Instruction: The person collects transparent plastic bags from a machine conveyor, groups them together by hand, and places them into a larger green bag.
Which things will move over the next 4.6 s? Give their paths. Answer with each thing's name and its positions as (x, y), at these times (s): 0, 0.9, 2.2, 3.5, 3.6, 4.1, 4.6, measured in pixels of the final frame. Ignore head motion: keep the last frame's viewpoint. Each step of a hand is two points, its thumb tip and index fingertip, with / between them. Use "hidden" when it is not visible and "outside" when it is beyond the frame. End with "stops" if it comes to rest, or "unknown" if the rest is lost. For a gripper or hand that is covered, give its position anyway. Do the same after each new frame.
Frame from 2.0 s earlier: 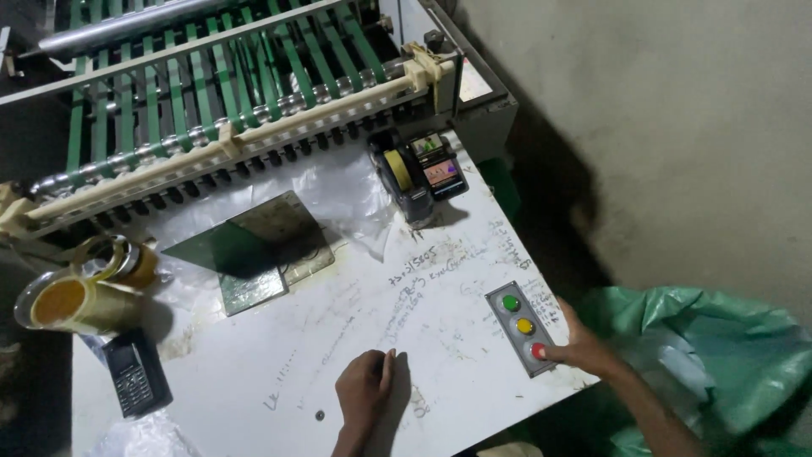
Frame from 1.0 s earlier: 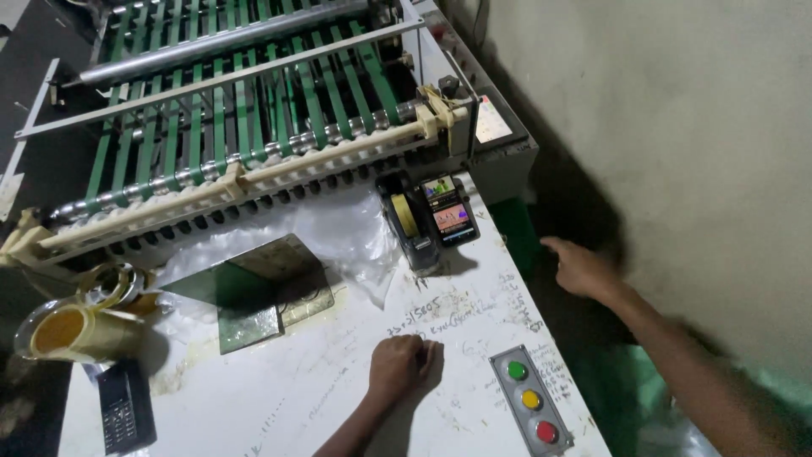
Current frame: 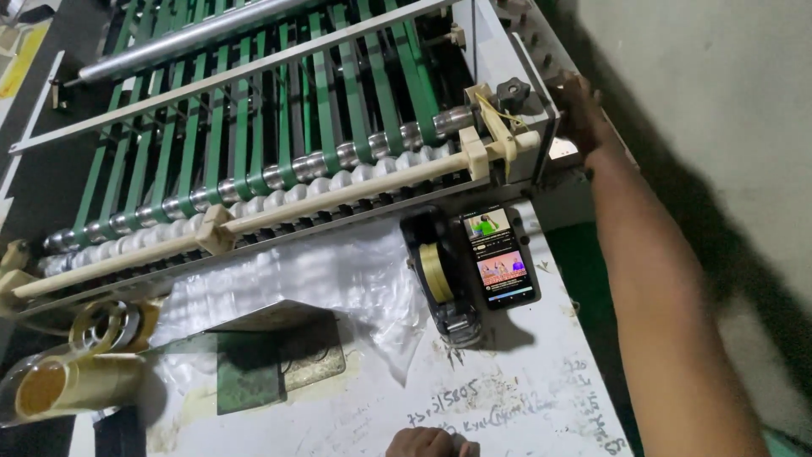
bundle of clear plastic bags: (362, 286) (362, 286) (417, 302) outside outside outside outside
left hand: (467, 441)/outside (445, 435)/(432, 445) (147, 409)/(141, 410) outside outside outside outside
right hand: (543, 122)/(540, 82) (450, 425)/(445, 389) (439, 320)/(467, 299) outside outside outside outside

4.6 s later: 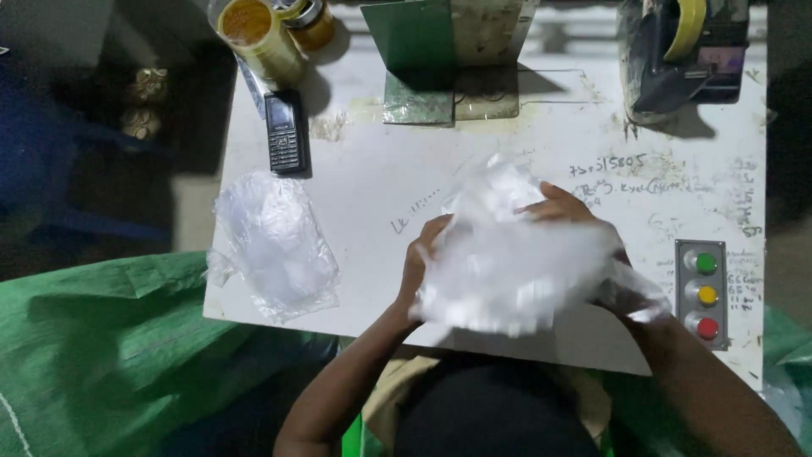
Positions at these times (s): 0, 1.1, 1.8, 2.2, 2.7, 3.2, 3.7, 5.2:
bundle of clear plastic bags: (510, 254) (481, 273) (491, 279) (616, 245) (521, 297) (506, 287) (538, 263) (516, 234)
single clear plastic bag: (275, 244) (275, 244) (289, 243) (469, 254) (496, 240) (492, 261) (534, 240) (514, 214)
left hand: (472, 263)/(464, 248) (474, 277)/(469, 269) (278, 273)/(276, 275) (437, 250)/(449, 255) (453, 256)/(453, 256) (476, 278)/(468, 273) (480, 263)/(503, 243) (510, 250)/(509, 249)
right hand: (526, 262)/(547, 264) (489, 291)/(492, 274) (516, 300)/(511, 268) (616, 293)/(670, 281) (571, 330)/(531, 285) (533, 308)/(523, 267) (548, 282)/(537, 252) (516, 269)/(528, 241)

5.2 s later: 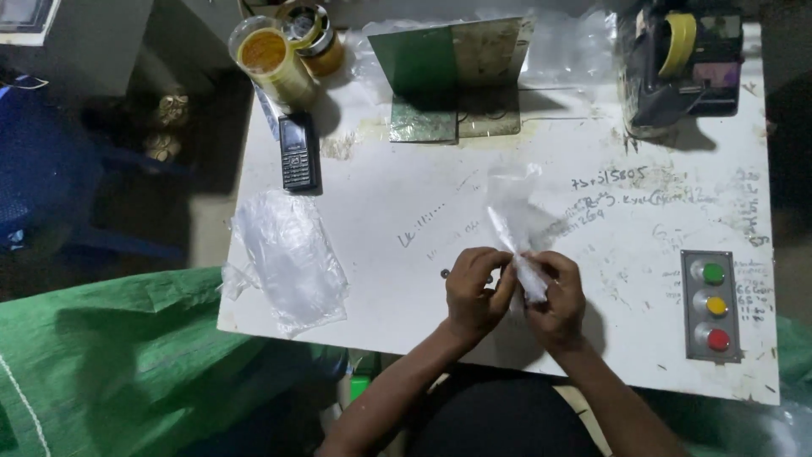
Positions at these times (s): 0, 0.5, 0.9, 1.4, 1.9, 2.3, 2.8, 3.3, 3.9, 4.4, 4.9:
bundle of clear plastic bags: (518, 248) (525, 235) (474, 282) (493, 251) (506, 305) (514, 336) (507, 342) (441, 261) (470, 254) (522, 276) (504, 168)
single clear plastic bag: (518, 228) (525, 228) (474, 282) (493, 251) (506, 305) (514, 336) (507, 342) (441, 261) (470, 254) (522, 276) (504, 168)
left hand: (513, 264)/(512, 263) (539, 298)/(541, 294) (507, 302)/(513, 269) (496, 254)/(482, 222) (496, 282)/(489, 263) (501, 312)/(495, 307) (500, 318)/(491, 321) (445, 278)/(441, 271) (489, 283)/(497, 288) (510, 296)/(507, 299) (464, 284)/(462, 273)
right hand: (520, 282)/(531, 256) (535, 278)/(524, 287) (530, 273)/(513, 268) (527, 281)/(510, 253) (508, 276)/(505, 251) (512, 312)/(514, 306) (514, 313)/(514, 319) (709, 62)/(682, 81) (542, 232)/(545, 247) (531, 288)/(511, 296) (501, 185)/(534, 151)

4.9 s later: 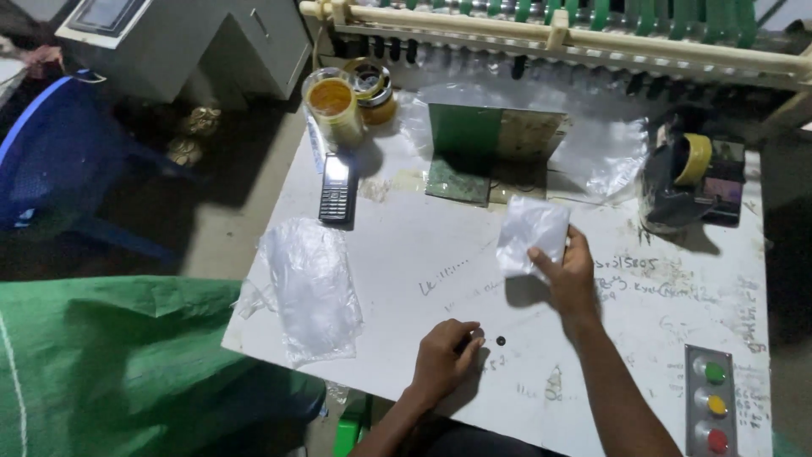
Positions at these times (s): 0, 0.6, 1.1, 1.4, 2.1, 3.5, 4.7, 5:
bundle of clear plastic bags: (532, 236) (522, 205) stops
single clear plastic bag: (532, 236) (522, 205) stops
left hand: (478, 339)/(477, 328) (423, 300)/(418, 286) outside/(550, 449) (525, 445)/(541, 421) (353, 210)/(337, 198) (468, 247)/(460, 260) stops
right hand: (529, 251)/(560, 226) (549, 270)/(551, 261) (547, 270)/(546, 263) (544, 271)/(543, 264) (543, 274)/(543, 267) (544, 273)/(544, 266) (545, 261)/(542, 260) (544, 261)/(541, 259)

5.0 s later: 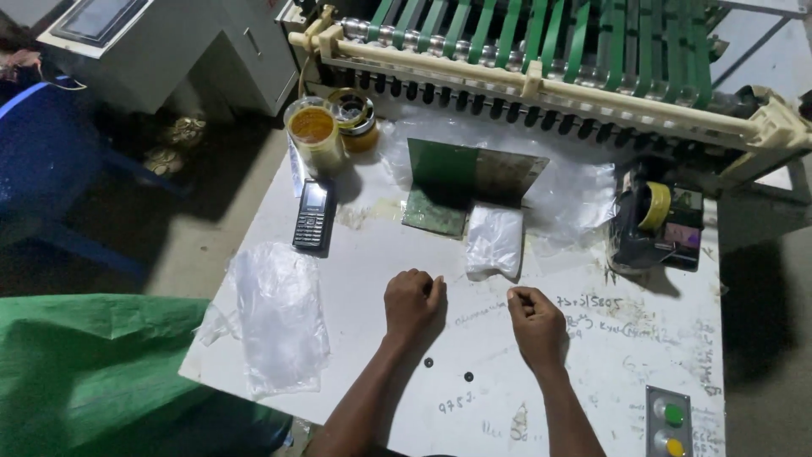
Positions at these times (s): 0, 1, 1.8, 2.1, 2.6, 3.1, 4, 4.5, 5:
left hand: (443, 280)/(432, 294) (442, 280)/(432, 295) (441, 282)/(403, 256) (442, 278)/(398, 249) (441, 273)/(417, 253) (437, 274)/(416, 252) (437, 276)/(419, 257) stops
right hand: (514, 297)/(512, 295) (514, 298)/(511, 298) (525, 294)/(535, 283) (528, 296)/(549, 279) stops

